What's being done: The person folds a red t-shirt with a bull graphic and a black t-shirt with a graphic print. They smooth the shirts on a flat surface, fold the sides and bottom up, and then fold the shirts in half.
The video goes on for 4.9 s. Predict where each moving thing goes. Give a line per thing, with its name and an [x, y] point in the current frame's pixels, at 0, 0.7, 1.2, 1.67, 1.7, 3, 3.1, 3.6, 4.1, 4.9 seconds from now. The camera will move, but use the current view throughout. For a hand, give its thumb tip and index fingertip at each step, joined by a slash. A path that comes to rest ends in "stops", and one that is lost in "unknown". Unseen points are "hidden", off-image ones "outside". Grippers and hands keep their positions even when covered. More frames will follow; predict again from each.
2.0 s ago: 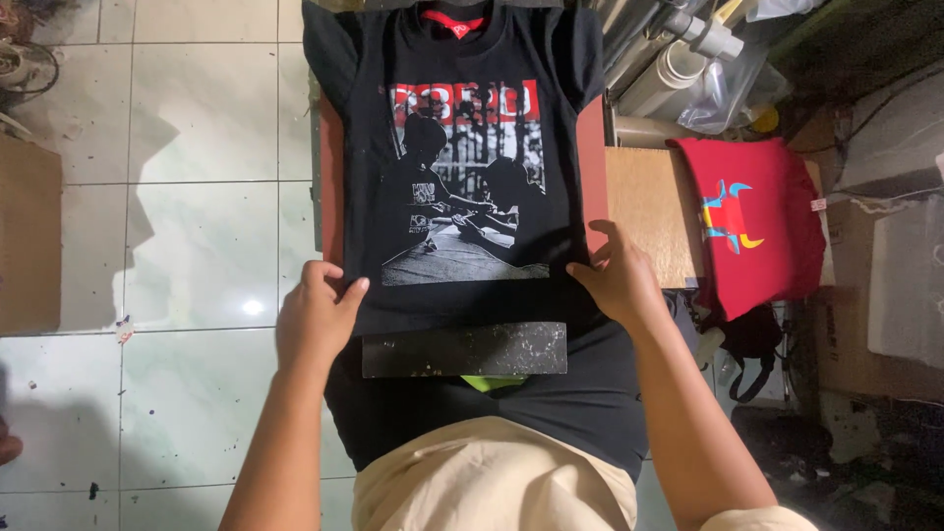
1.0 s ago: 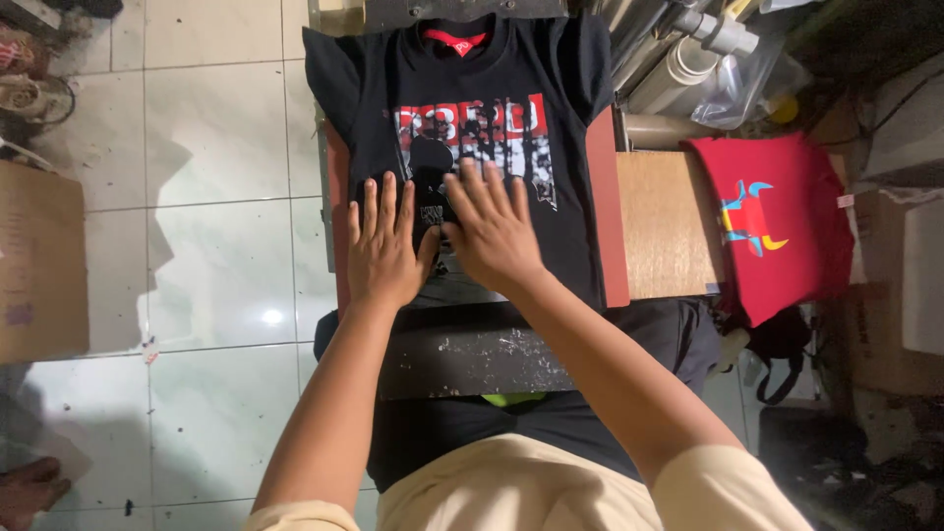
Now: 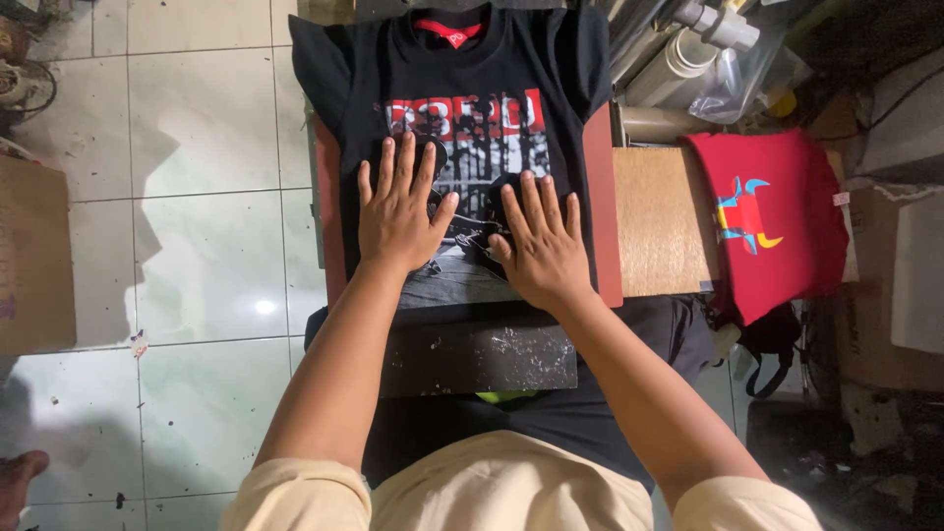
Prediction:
left hand: [455, 197]/[432, 143] [417, 274]/[402, 243] [362, 276]/[350, 276] [367, 276]/[346, 274] [364, 275]/[347, 276] [367, 298]/[343, 297] [367, 301]/[341, 299] [453, 218]/[436, 179] [452, 226]/[430, 177] [453, 195]/[440, 157]
right hand: [490, 238]/[505, 187] [479, 301]/[485, 293] [579, 257]/[599, 254] [587, 251]/[600, 257] [587, 251]/[599, 258] [584, 273]/[593, 257] [586, 275]/[595, 258] [468, 265]/[476, 218] [461, 204]/[470, 155] [469, 214]/[485, 164]

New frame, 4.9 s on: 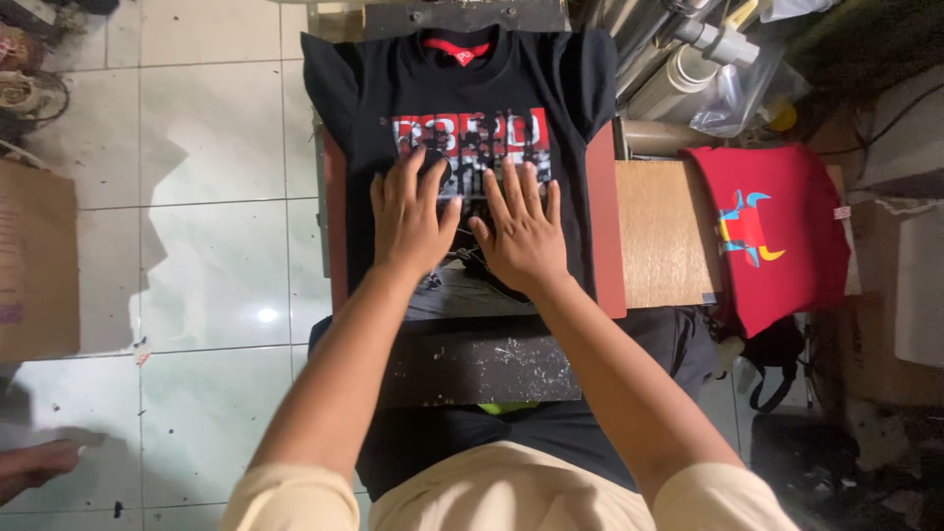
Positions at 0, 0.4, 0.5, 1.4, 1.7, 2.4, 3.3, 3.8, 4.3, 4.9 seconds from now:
left hand: [456, 202]/[444, 164] [439, 173]/[412, 124] [441, 172]/[414, 123] [448, 252]/[431, 201] [448, 296]/[434, 249] [474, 282]/[460, 239] [432, 283]/[417, 249] [439, 292]/[414, 244] [444, 297]/[417, 243] [452, 272]/[446, 238]
right hand: [472, 221]/[489, 171] [461, 204]/[481, 153] [456, 191]/[474, 136] [499, 285]/[511, 236] [495, 285]/[503, 247] [500, 288]/[504, 250] [528, 276]/[537, 250] [517, 284]/[528, 255] [471, 291]/[469, 254] [511, 300]/[511, 275]

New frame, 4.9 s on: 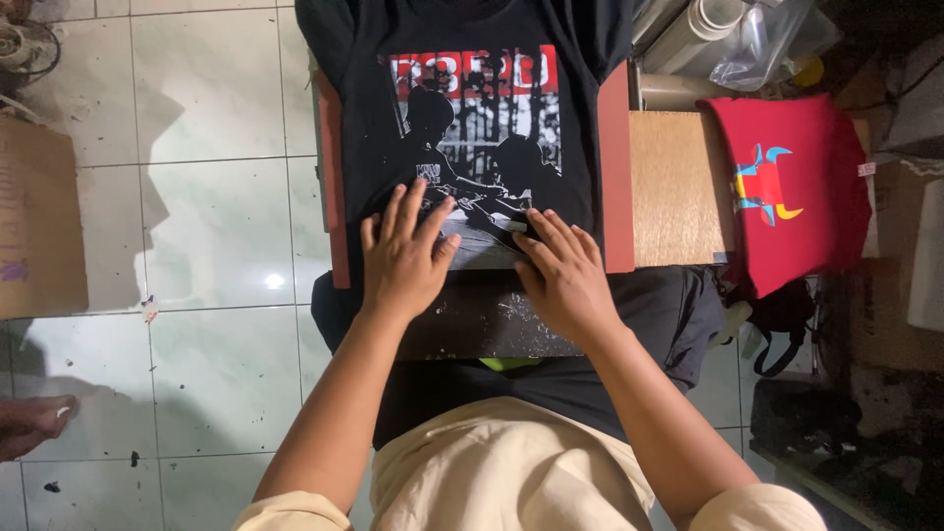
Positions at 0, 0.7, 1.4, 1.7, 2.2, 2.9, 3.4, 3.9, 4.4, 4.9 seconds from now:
black t-shirt with graphic print: [470, 124] [470, 120] [476, 119] [473, 123] [472, 121] [469, 123] [475, 123] [470, 130] [472, 143] [462, 153]
left hand: [457, 236]/[451, 202] [404, 220]/[397, 188] [443, 192]/[426, 158] [464, 188]/[449, 144] [490, 186]/[474, 136] [411, 231]/[393, 193] [366, 218]/[359, 219] [356, 206]/[359, 204] [378, 208]/[378, 198] [347, 222]/[350, 215]
right hand: [516, 264]/[516, 239] [510, 243]/[513, 202] [534, 236]/[539, 201] [530, 239]/[536, 204] [530, 241]/[536, 205] [541, 225]/[554, 193] [591, 207]/[602, 204] [600, 176]/[603, 177] [590, 189]/[591, 197] [584, 201]/[587, 214]

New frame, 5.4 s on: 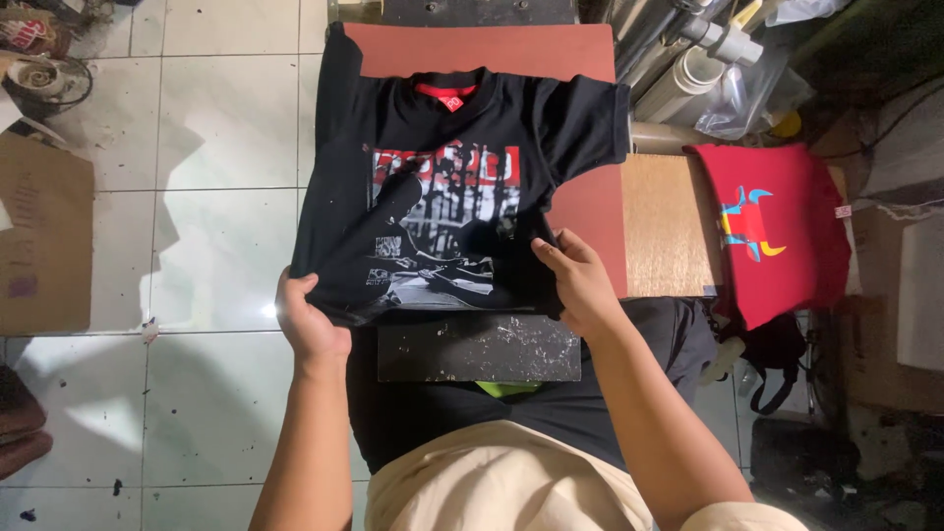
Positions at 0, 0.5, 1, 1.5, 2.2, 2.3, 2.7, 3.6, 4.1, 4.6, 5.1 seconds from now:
black t-shirt with graphic print: [440, 202] [429, 213] [464, 203] [468, 220] [474, 102] [475, 128] [480, 143] [479, 155] stops
left hand: [314, 276]/[316, 265] [309, 273]/[311, 266] [363, 228]/[373, 226] [214, 233]/[219, 200] [375, 164]/[366, 166] [374, 183]/[362, 186] [372, 204]/[364, 209] [373, 241]/[361, 256] [379, 267]/[359, 269] [383, 285]/[355, 283] [470, 238]/[451, 192]
right hand: [531, 238]/[536, 250] [511, 240]/[514, 249] [580, 224]/[579, 222] [743, 225]/[752, 191] [584, 165]/[590, 151] [586, 185]/[590, 174] [613, 209]/[613, 198] [596, 253]/[605, 238] [592, 264]/[612, 249] [593, 286]/[620, 253] [506, 239]/[523, 192]

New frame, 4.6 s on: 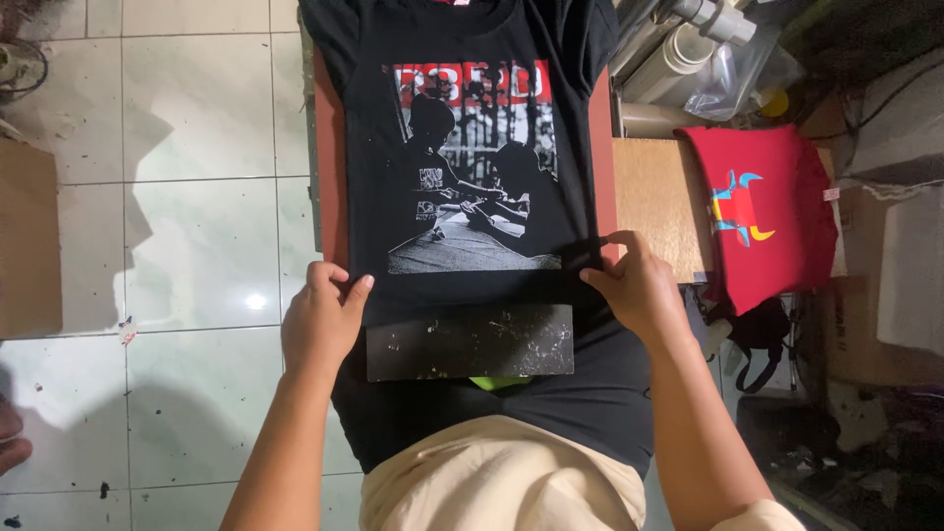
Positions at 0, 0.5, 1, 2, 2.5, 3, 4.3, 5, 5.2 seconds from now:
black t-shirt with graphic print: [470, 145] [469, 142] [467, 143] [465, 153] [475, 176] [475, 191] [468, 178] [471, 219] [468, 225]
left hand: [367, 281]/[338, 279] [457, 231]/[436, 182] [365, 201]/[340, 187] [359, 204]/[364, 222] [374, 180]/[369, 182] [311, 144]/[290, 133] [359, 246]/[342, 230] [384, 243]/[372, 235] [455, 207]/[452, 194]
right hand: [585, 277]/[612, 243] [494, 230]/[512, 180] [580, 198]/[595, 190] [581, 168]/[586, 182] [574, 174]/[574, 189] [624, 147]/[634, 142] [594, 246]/[596, 224] [586, 233]/[593, 232] [497, 180]/[500, 154]

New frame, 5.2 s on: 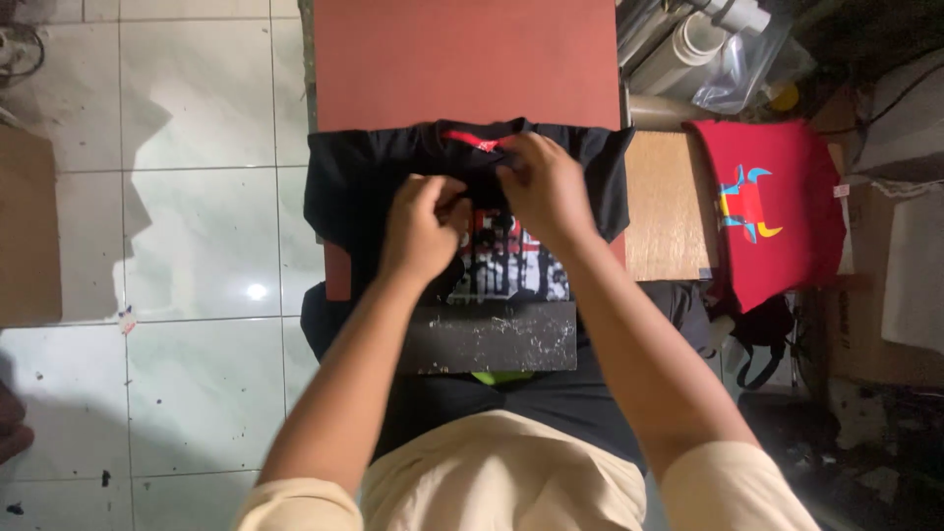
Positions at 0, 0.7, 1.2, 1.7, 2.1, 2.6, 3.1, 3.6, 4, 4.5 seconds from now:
left hand: [459, 200]/[457, 186] [444, 190]/[475, 149] [465, 182]/[470, 160] [467, 184]/[473, 154] [464, 188]/[465, 139] [461, 184]/[464, 135] [461, 184]/[464, 136] [454, 180]/[433, 126] [430, 214]/[415, 169] [401, 304]/[401, 288]
right hand: [503, 171]/[506, 145] [493, 184]/[482, 162] [499, 180]/[490, 149] [497, 186]/[495, 151] [484, 188]/[489, 142] [492, 178]/[503, 135] [494, 176]/[502, 133] [492, 178]/[510, 124] [501, 201]/[517, 153] [551, 293]/[555, 279]

